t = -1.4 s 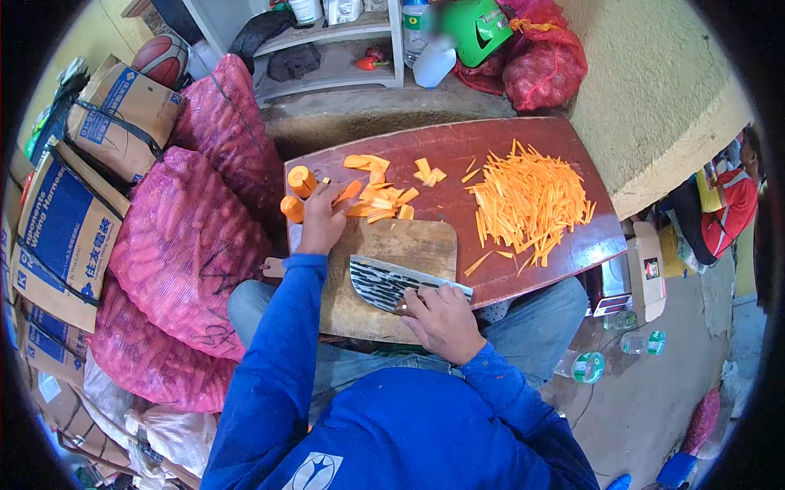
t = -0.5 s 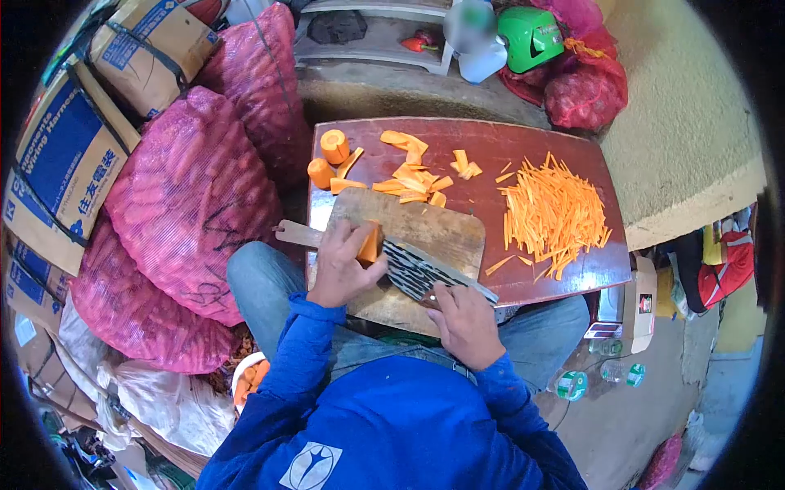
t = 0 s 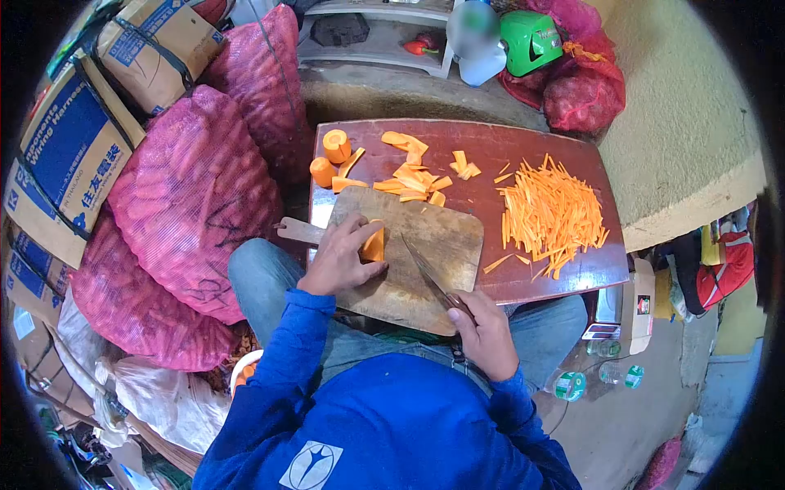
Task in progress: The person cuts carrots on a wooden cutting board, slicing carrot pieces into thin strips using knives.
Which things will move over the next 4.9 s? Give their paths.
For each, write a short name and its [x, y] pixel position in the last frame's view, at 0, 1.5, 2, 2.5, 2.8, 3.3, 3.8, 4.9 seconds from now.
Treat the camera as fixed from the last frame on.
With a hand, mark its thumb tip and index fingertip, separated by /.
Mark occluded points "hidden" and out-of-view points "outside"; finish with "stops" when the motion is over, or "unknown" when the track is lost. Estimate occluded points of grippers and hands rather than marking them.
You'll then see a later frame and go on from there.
cleaver with patterned blade: [429, 277] [404, 292] [398, 280] [399, 286] [387, 267] [395, 282] [384, 271] [387, 275]
carrot piece / thin carrot strips: [373, 243] [386, 270] [382, 267] [382, 270] [380, 268] [383, 272] hidden hidden
left hand: [378, 268]/[379, 224] [391, 303]/[396, 285] [393, 298]/[395, 282] [393, 296]/[396, 282] [391, 295]/[395, 280] [390, 296]/[391, 284] stops
right hand: [452, 312]/[455, 293] [425, 338]/[426, 306] [418, 322]/[418, 291] [416, 324]/[420, 296] [406, 308]/[409, 283] [413, 322]/[416, 294] [404, 312]/[405, 287] [406, 318]/[409, 289]

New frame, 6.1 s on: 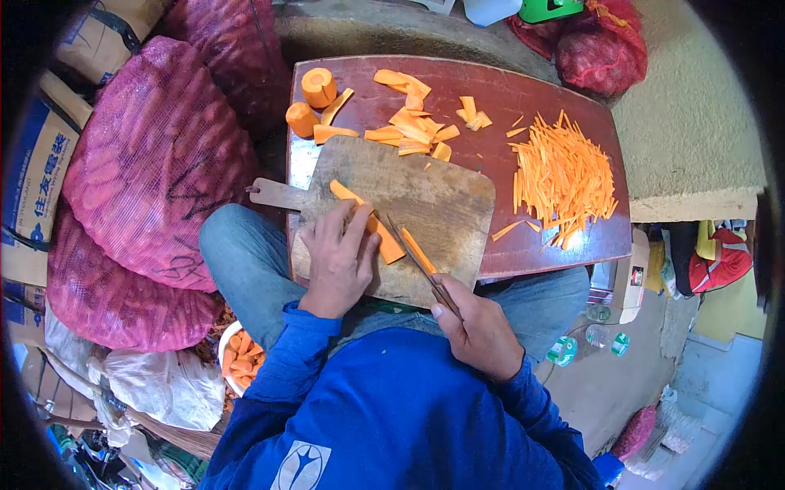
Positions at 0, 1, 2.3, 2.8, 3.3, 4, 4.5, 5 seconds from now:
cleaver with patterned blade: [416, 257] [423, 264] [404, 260] [399, 259] [395, 258] [405, 270] stops
carrot piece / thin carrot strips: [388, 243] [404, 256] stops
left hand: [373, 241]/[367, 209] [409, 280]/[400, 248] [394, 274]/[400, 259] stops
right hand: [435, 311]/[439, 276] [439, 314]/[444, 279] [426, 311]/[430, 281] [417, 311]/[423, 284] [414, 308]/[416, 279] [423, 317]/[429, 291] [416, 310]/[420, 282] [421, 309]/[425, 286]

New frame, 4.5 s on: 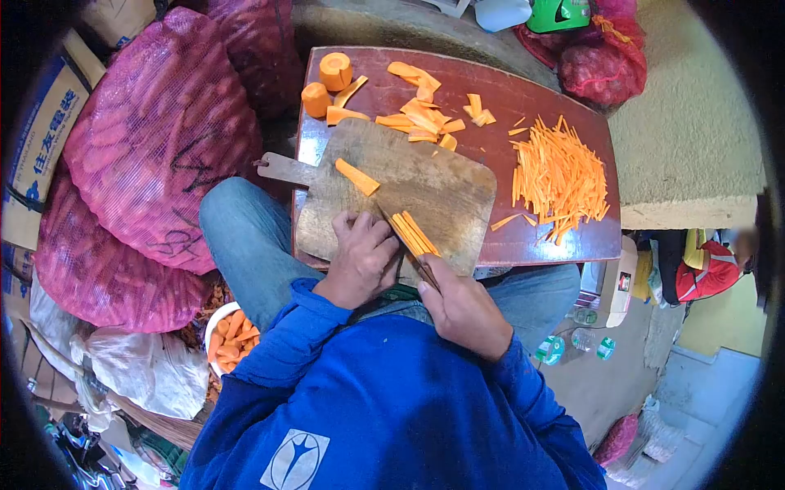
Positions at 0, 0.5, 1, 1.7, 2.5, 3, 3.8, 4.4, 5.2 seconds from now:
cleaver with patterned blade: [404, 241] [407, 244] [410, 246] [416, 238] [408, 243] [409, 243] [408, 244] [407, 246] [420, 255]
right hand: [420, 288]/[424, 261] [425, 288]/[429, 265] [429, 293]/[429, 269] [433, 286]/[433, 262] [430, 289]/[426, 260] [427, 289]/[426, 262] [425, 292]/[423, 265] [426, 294]/[430, 267] [439, 303]/[437, 273]

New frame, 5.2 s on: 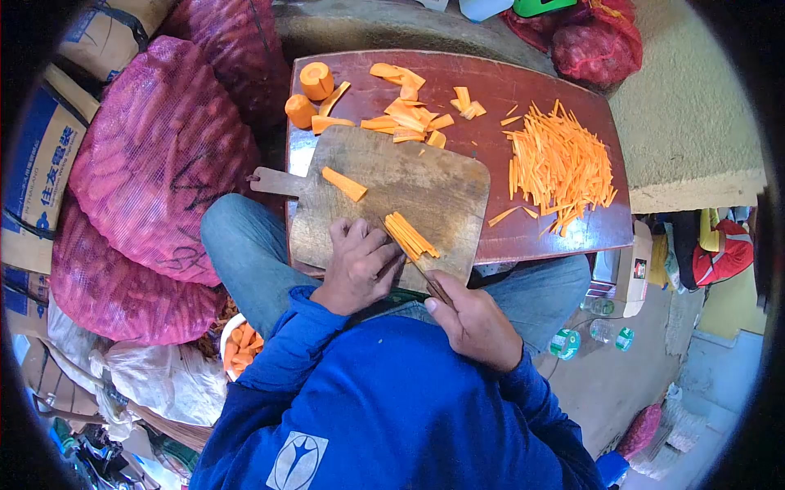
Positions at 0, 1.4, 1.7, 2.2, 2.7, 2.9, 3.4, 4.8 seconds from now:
cleaver with patterned blade: [408, 257] [402, 249] [402, 249] [400, 247] [399, 250] [401, 252] [431, 229] [399, 220]
carrot piece / thin carrot strips: [410, 236] [411, 236] [410, 236] [410, 235] [409, 237] [410, 236] hidden [443, 195]
right hand: [429, 306]/[427, 275] [426, 297]/[424, 276] [425, 300]/[425, 277] [420, 298]/[421, 270] [421, 302]/[423, 270] [422, 304]/[423, 273] [455, 260]/[453, 258] [413, 279]/[415, 233]

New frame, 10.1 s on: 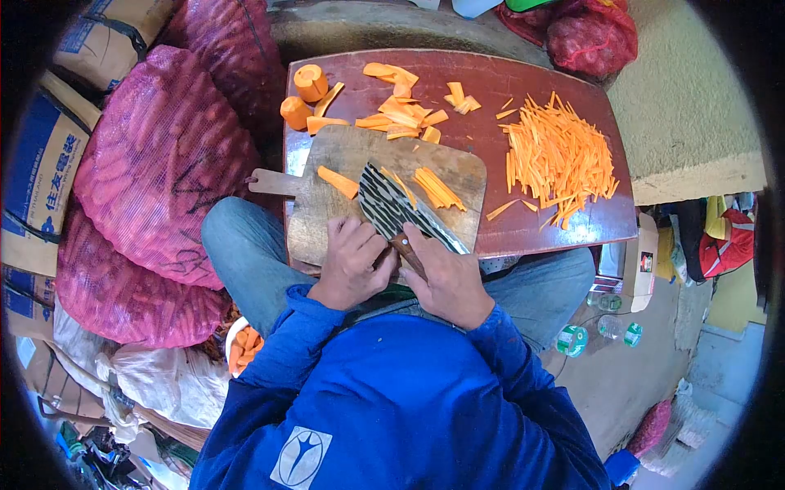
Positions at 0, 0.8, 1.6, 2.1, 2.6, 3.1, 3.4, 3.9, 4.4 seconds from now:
cleaver with patterned blade: [395, 208] [395, 209] [396, 208] [396, 208] [395, 210] [394, 210] [394, 209] [396, 210] [413, 202]
right hand: [404, 275]/[410, 223] [404, 275]/[409, 223] [404, 276]/[409, 223] [403, 276]/[410, 222] [404, 275]/[411, 221] [407, 277]/[411, 224] [406, 277]/[411, 224] [405, 275]/[410, 225] [424, 257]/[432, 213]

